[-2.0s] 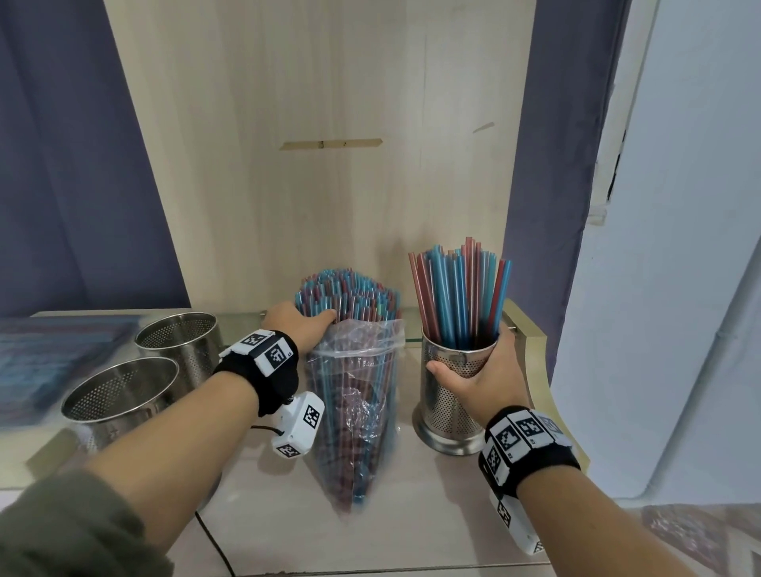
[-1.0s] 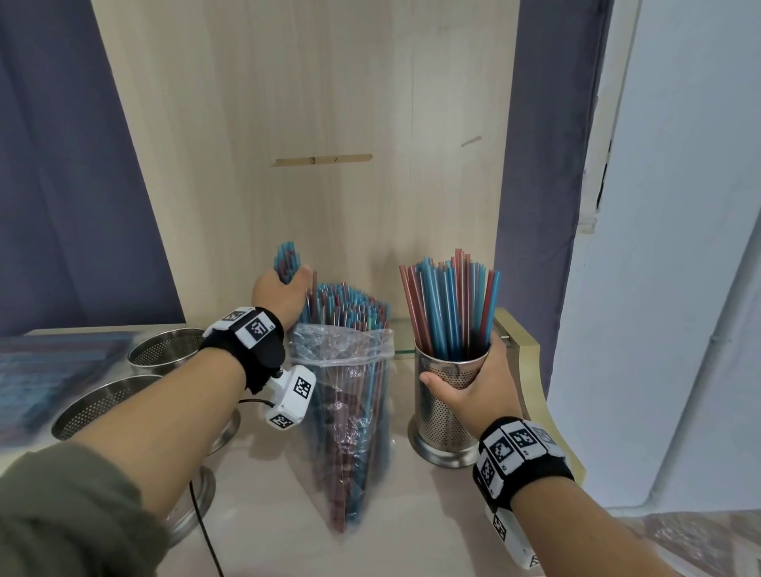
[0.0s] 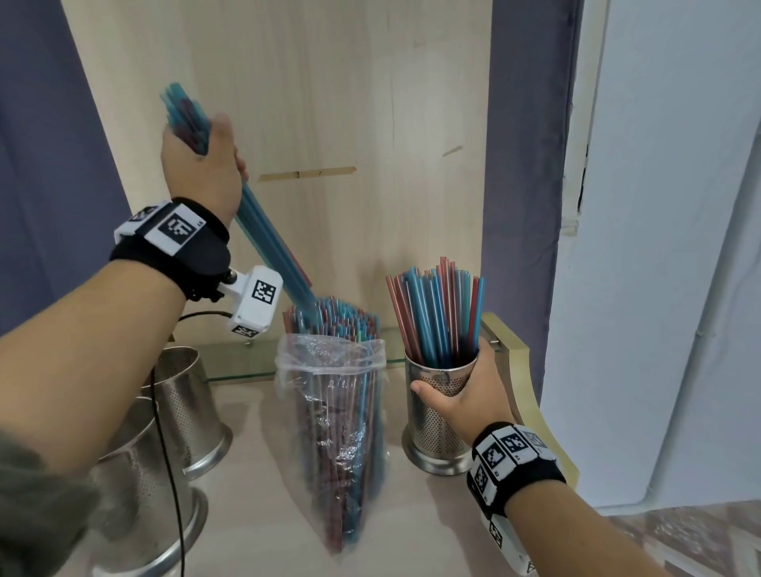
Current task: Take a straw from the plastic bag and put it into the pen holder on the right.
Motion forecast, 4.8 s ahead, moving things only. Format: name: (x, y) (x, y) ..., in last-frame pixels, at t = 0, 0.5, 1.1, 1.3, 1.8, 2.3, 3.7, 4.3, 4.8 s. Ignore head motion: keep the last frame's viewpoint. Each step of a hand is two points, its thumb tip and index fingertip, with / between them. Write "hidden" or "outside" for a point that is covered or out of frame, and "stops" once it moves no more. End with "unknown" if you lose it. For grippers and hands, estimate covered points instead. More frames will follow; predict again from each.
bunch of mostly blue straws: (246, 212) (338, 194) (420, 298) (425, 309) hidden hidden hidden hidden hidden
small bunch of red and blue straws: hidden hidden hidden hidden hidden hidden (292, 312) (283, 285) (282, 238)
left hand: (219, 117)/(213, 129) (311, 69)/(310, 98) (439, 254)/(417, 267) (451, 281)/(410, 245) (322, 257)/(284, 260) (342, 341)/(276, 335) (302, 280)/(299, 296) (288, 229)/(292, 244) (272, 152)/(273, 165)

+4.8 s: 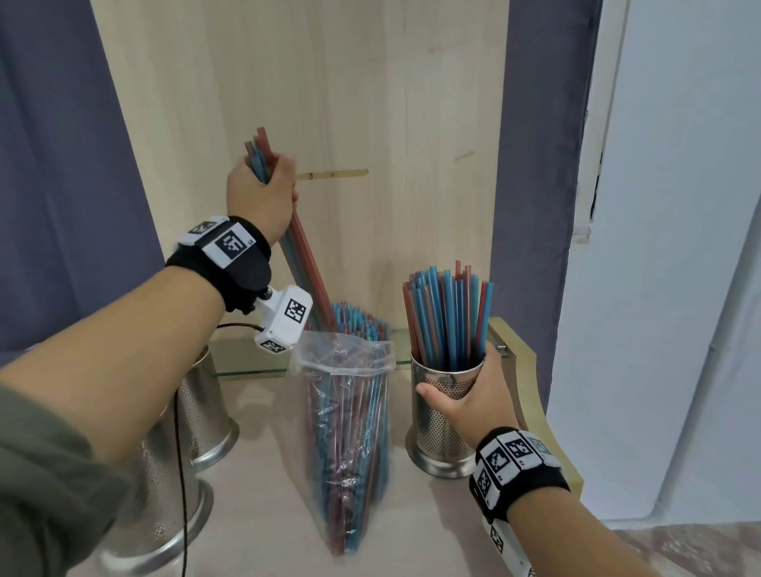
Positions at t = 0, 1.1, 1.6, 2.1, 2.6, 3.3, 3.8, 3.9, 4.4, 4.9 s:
clear plastic bag of straws: (345, 427) (345, 427) (345, 427) (345, 427) (345, 427) (338, 427) (339, 427) (334, 428) (321, 400) (311, 378)
small bunch of red and blue straws: (294, 238) (421, 297) (435, 307) (442, 321) hidden hidden hidden hidden hidden hidden
left hand: (287, 153)/(287, 166) (431, 233)/(418, 237) (462, 255)/(440, 253) (461, 295)/(457, 252) (359, 334)/(310, 288) (360, 396)/(288, 350) (359, 391)/(301, 366) (355, 385)/(299, 358) (353, 397)/(308, 341) (340, 397)/(306, 339)
right hand: (416, 387)/(459, 342) (417, 389)/(461, 341) (413, 387)/(460, 340) (415, 389)/(460, 341) (417, 390)/(460, 343) (420, 388)/(468, 341) (360, 391)/(371, 374) (358, 384)/(377, 363) (343, 342)/(353, 338) (349, 367)/(348, 332)

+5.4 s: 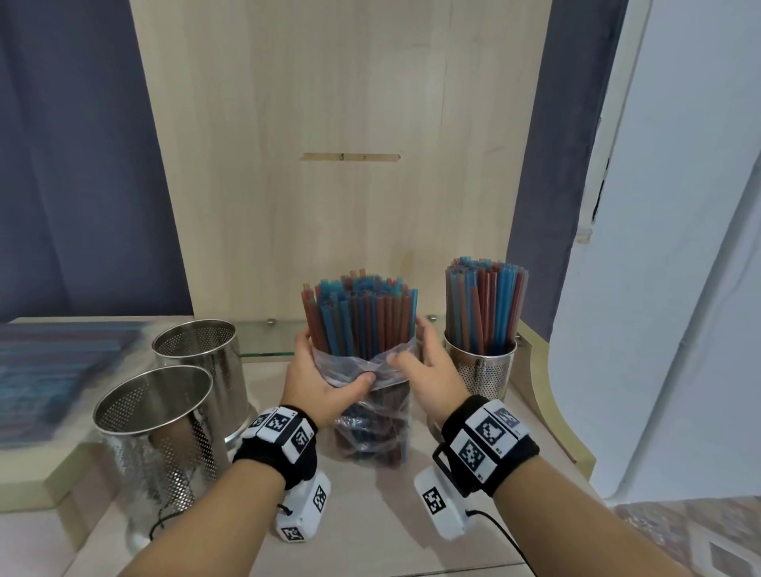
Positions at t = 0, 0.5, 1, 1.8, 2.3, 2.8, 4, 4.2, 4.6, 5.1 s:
clear plastic bag of straws: (365, 366) (378, 368) (388, 368) (380, 364) (388, 365) stops
thick bunch of red and blue straws: hidden (419, 324) (441, 305) (560, 184) (518, 261) (510, 292) hidden hidden hidden hidden
left hand: (367, 374)/(328, 329) (390, 381)/(341, 321) (396, 380)/(349, 325) (388, 373)/(347, 328) (394, 374)/(348, 326) stops
right hand: (381, 352)/(395, 318) (396, 326)/(407, 325) (422, 290)/(431, 293) (589, 111)/(597, 106) (512, 212)/(516, 208) (498, 256)/(532, 196) (477, 307)/(524, 242) (478, 306)/(521, 244) (428, 348)/(444, 296) (411, 320)/(423, 304)

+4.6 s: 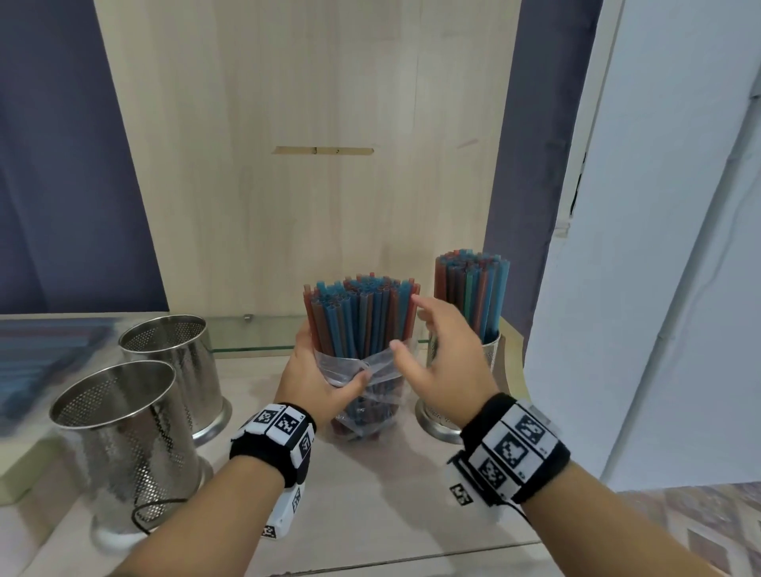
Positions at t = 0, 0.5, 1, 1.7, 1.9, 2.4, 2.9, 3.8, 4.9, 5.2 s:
clear plastic bag of straws: (361, 359) (361, 358) (360, 358) (359, 359) (358, 359) (358, 359) (356, 357) (343, 345) stops
bunch of teal and red straws: hidden (405, 316) (406, 300) (415, 281) (415, 281) (413, 281) (505, 196) (577, 236) (538, 237) (524, 246)
left hand: (367, 371)/(322, 318) (368, 369)/(323, 316) (369, 370)/(316, 316) (366, 367)/(319, 317) (365, 366)/(319, 318) (365, 366)/(318, 317) (364, 363)/(314, 316) (439, 340)/(400, 272) (474, 361)/(456, 276) (474, 360)/(454, 276)
right hand: (391, 340)/(408, 289) (379, 313)/(391, 298) (391, 285)/(395, 281) (407, 237)/(405, 234) (409, 240)/(406, 225) (402, 228)/(405, 237) (529, 91)/(525, 116) (610, 156)/(605, 173) (556, 161)/(560, 175) (531, 182)/(537, 191)

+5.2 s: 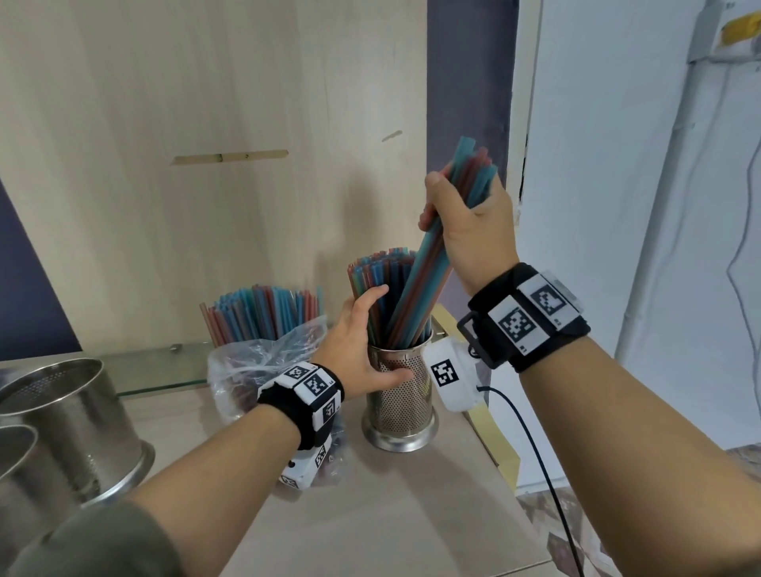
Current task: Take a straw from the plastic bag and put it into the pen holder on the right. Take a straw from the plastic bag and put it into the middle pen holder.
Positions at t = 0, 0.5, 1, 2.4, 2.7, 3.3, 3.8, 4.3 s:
clear plastic bag of straws: (271, 370) (271, 370) (271, 370) (279, 392) (284, 393) (345, 379) (352, 381) (331, 391)
perforated steel holder with straws: (400, 395) (400, 395) (400, 395) (396, 395) (412, 391) (421, 389) (424, 390) (422, 379)
bunch of teal and red straws: (436, 247) (413, 260) (401, 287) hidden hidden hidden hidden hidden
left hand: (410, 375)/(381, 284) (411, 376)/(382, 284) (408, 375)/(376, 282) (276, 362)/(194, 325) (288, 375)/(195, 336) (336, 361)/(265, 312) (354, 360)/(277, 321) (121, 403)/(56, 365)
right hand: (433, 175)/(442, 183) (390, 196)/(402, 211) (378, 238)/(400, 241) (372, 368)/(417, 312) (397, 364)/(432, 325) (400, 362)/(446, 318) (400, 365)/(447, 320) (297, 403)/(317, 339)

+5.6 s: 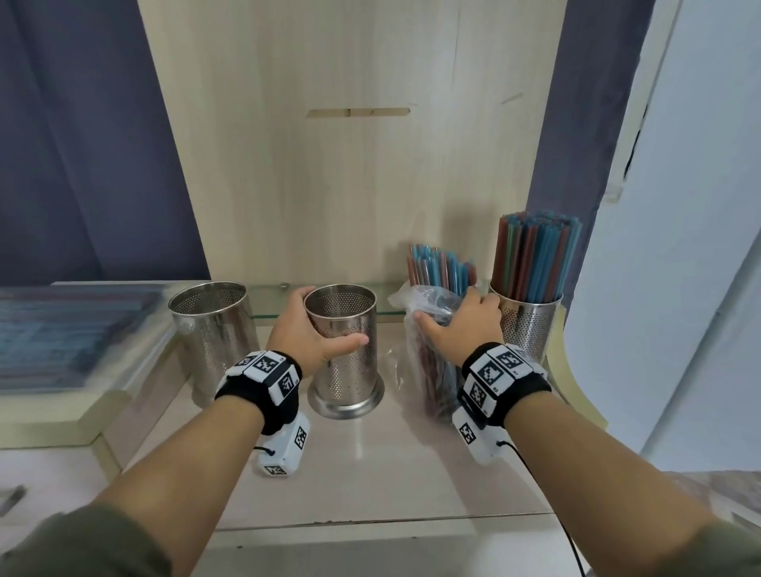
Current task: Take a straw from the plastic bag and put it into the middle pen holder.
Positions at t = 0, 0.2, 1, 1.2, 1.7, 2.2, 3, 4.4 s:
empty perforated steel holder: (344, 350) (342, 348) (342, 346) (341, 345) (347, 332) stops
left hand: (365, 342)/(319, 293) (364, 340)/(318, 290) (361, 338)/(316, 288) (361, 337)/(315, 288) (392, 334)/(340, 266) (475, 354)/(420, 288) (469, 349)/(422, 287) (444, 282)/(429, 280)
right hand: (418, 311)/(476, 289) (409, 311)/(465, 288) (401, 280)/(460, 256) (400, 320)/(473, 285) (442, 318)/(455, 313) (438, 375)/(430, 356) (469, 339)/(476, 303) (414, 354)/(462, 292)

